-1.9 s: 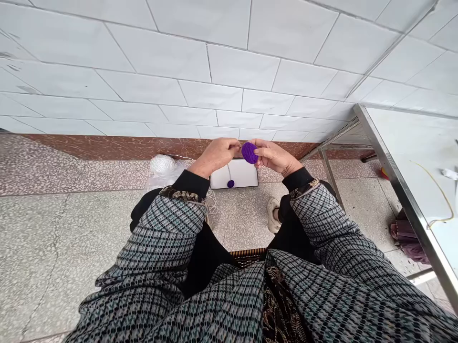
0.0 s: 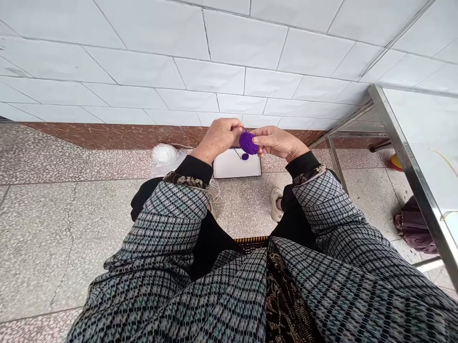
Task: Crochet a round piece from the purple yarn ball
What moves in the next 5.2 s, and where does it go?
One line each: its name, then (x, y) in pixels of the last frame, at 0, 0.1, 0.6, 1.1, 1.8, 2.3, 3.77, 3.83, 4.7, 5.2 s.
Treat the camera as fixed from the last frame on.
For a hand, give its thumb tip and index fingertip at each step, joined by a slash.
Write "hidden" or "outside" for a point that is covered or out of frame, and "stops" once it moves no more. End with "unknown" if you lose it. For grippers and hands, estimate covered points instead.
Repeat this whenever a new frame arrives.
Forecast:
large purple yarn ball: (248, 143) (250, 140) (247, 131) (244, 129) (251, 146) (259, 133) (257, 126) (260, 122) (259, 126) (252, 147)
small purple yarn ball: (245, 156) (245, 156) (245, 156) (245, 156) (245, 156) (245, 156) (235, 171) (233, 171) (230, 174) (230, 174)
left hand: (241, 130)/(243, 137) (241, 131)/(242, 138) (248, 141)/(248, 145) (249, 140)/(247, 144) (244, 131)/(244, 137) (250, 146)/(251, 152) (250, 136)/(250, 143) (252, 140)/(251, 147) (253, 150)/(252, 156) (244, 133)/(246, 138)
right hand: (242, 140)/(245, 141) (243, 136)/(246, 138) (246, 124)/(252, 124) (236, 130)/(243, 122) (250, 150)/(249, 142) (252, 134)/(259, 128) (250, 125)/(258, 121) (250, 120)/(261, 118) (250, 124)/(258, 123) (251, 153)/(248, 145)

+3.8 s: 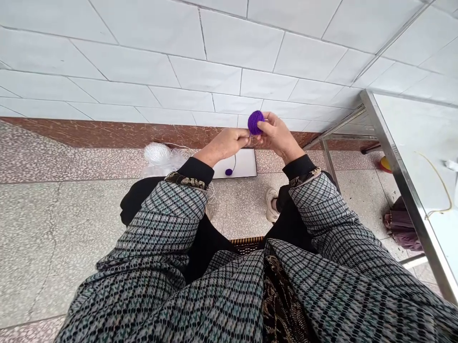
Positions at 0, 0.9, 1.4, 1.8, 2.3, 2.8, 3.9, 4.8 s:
large purple yarn ball: (255, 123) (255, 127) (247, 148) (258, 131) (247, 142) (253, 137) (252, 170) (249, 132)
left hand: (248, 141)/(247, 148) (248, 151)/(247, 157) (240, 134)/(242, 139) (248, 156)/(249, 162) (238, 131)/(238, 136) (245, 144)/(247, 149) (241, 159)/(240, 162) (239, 145)/(237, 148)
right hand: (246, 121)/(257, 119) (246, 125)/(254, 123) (247, 154)/(244, 146) (253, 131)/(257, 126) (243, 144)/(244, 141) (247, 141)/(252, 134) (249, 171)/(251, 169) (244, 130)/(248, 129)

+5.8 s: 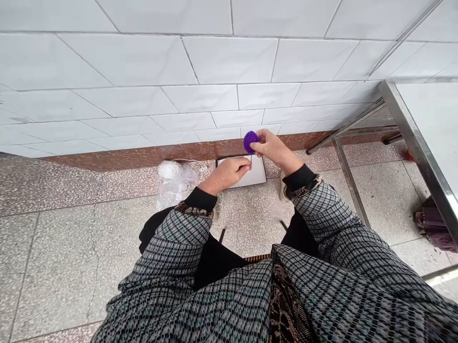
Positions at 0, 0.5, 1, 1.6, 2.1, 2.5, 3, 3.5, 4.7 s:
large purple yarn ball: (251, 142) (240, 162) (238, 160) (253, 140) (247, 151) (250, 163) (252, 144) (244, 160) (251, 143)
small purple yarn ball: (231, 188) (231, 188) (231, 188) (232, 183) (233, 179) (234, 175) (228, 179) (222, 183) (222, 183)
left hand: (248, 166)/(248, 172) (231, 150)/(233, 155) (233, 147)/(234, 152) (250, 166)/(250, 171) (243, 158)/(244, 162) (238, 157)/(240, 162) (249, 172)/(249, 177) (234, 150)/(236, 155) (248, 166)/(250, 171)
right hand: (249, 148)/(252, 140) (239, 164)/(241, 158) (236, 163)/(239, 160) (249, 146)/(251, 136) (246, 156)/(244, 149) (250, 168)/(247, 160) (249, 149)/(250, 141) (243, 165)/(240, 159) (244, 145)/(250, 139)

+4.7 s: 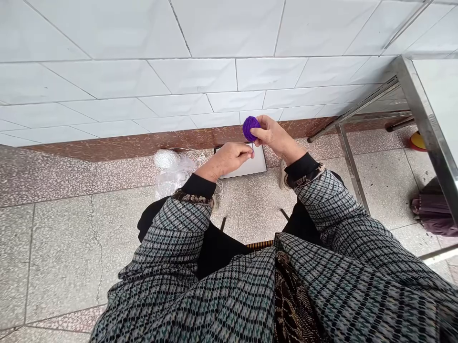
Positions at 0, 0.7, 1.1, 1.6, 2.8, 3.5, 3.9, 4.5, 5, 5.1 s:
large purple yarn ball: (251, 129) (242, 137) (253, 131) (250, 127) (253, 133) (256, 126) (251, 150) (253, 126) (248, 146) (252, 131)
small purple yarn ball: (221, 171) (221, 171) hidden hidden (250, 170) (259, 166) (257, 165) (254, 164) (251, 162) (250, 166)
left hand: (248, 153)/(250, 159) (237, 138)/(240, 142) (247, 152)/(250, 158) (241, 141)/(243, 147) (252, 160)/(251, 166) (248, 151)/(249, 157) (240, 143)/(243, 147) (251, 153)/(253, 159) (234, 137)/(238, 142) (240, 142)/(243, 147)
right hand: (244, 131)/(250, 125) (238, 141)/(238, 132) (249, 137)/(253, 126) (244, 137)/(246, 123) (249, 139)/(253, 128) (248, 135)/(252, 125) (249, 154)/(245, 144) (247, 132)/(253, 121) (247, 153)/(243, 142) (245, 133)/(247, 125)

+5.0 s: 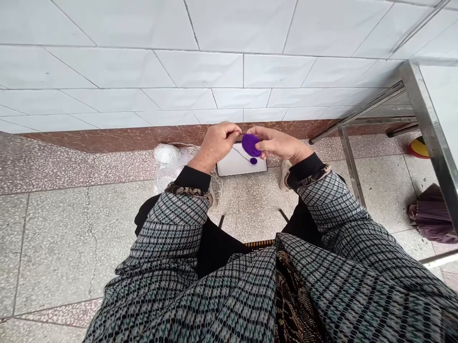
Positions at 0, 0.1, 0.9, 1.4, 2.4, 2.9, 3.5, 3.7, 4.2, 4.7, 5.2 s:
large purple yarn ball: (251, 145) (255, 129) (250, 150) (255, 131) (258, 128) (256, 134) (254, 125) (251, 135) (252, 123) (250, 149) (253, 124)
small purple yarn ball: (253, 161) (252, 165) (238, 167) hidden hidden (225, 171) (225, 171) (225, 171) (225, 171) (225, 171) (229, 167)
left hand: (237, 135)/(240, 140) (242, 140)/(245, 145) (241, 137)/(242, 143) (252, 152)/(250, 159) (253, 132)/(260, 135) (243, 137)/(245, 142) (247, 143)/(249, 150) (239, 138)/(242, 144) (244, 141)/(246, 147) (237, 134)/(240, 141) (251, 151)/(253, 158)
right hand: (250, 151)/(246, 140) (249, 131)/(251, 124) (249, 152)/(245, 140) (247, 130)/(259, 122) (252, 127)/(257, 122) (253, 139)/(257, 127) (250, 127)/(256, 118) (249, 139)/(252, 129) (246, 122)/(252, 118) (250, 153)/(246, 142) (248, 128)/(253, 118)

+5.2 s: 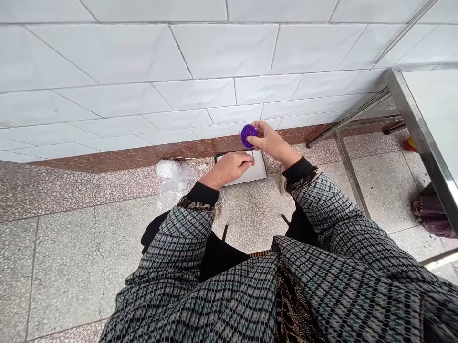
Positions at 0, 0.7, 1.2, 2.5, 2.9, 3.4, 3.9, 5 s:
large purple yarn ball: (249, 136) (248, 137) (248, 158) (250, 140) (249, 145) (249, 152) (250, 132) (253, 133)
small purple yarn ball: (229, 178) (234, 173) (234, 173) hidden (233, 173) (231, 177) hidden (234, 157)
left hand: (249, 162)/(252, 168) (242, 157)/(245, 162) (235, 151)/(236, 157) (249, 170)/(245, 176) (238, 155)/(235, 161) (243, 160)/(242, 165) (246, 161)/(245, 167) (249, 176)/(248, 182)
right hand: (244, 141)/(248, 130) (241, 138)/(246, 133) (247, 162)/(241, 155) (245, 146)/(250, 135) (245, 149)/(243, 139) (247, 157)/(246, 145) (242, 131)/(247, 128) (245, 135)/(254, 128)

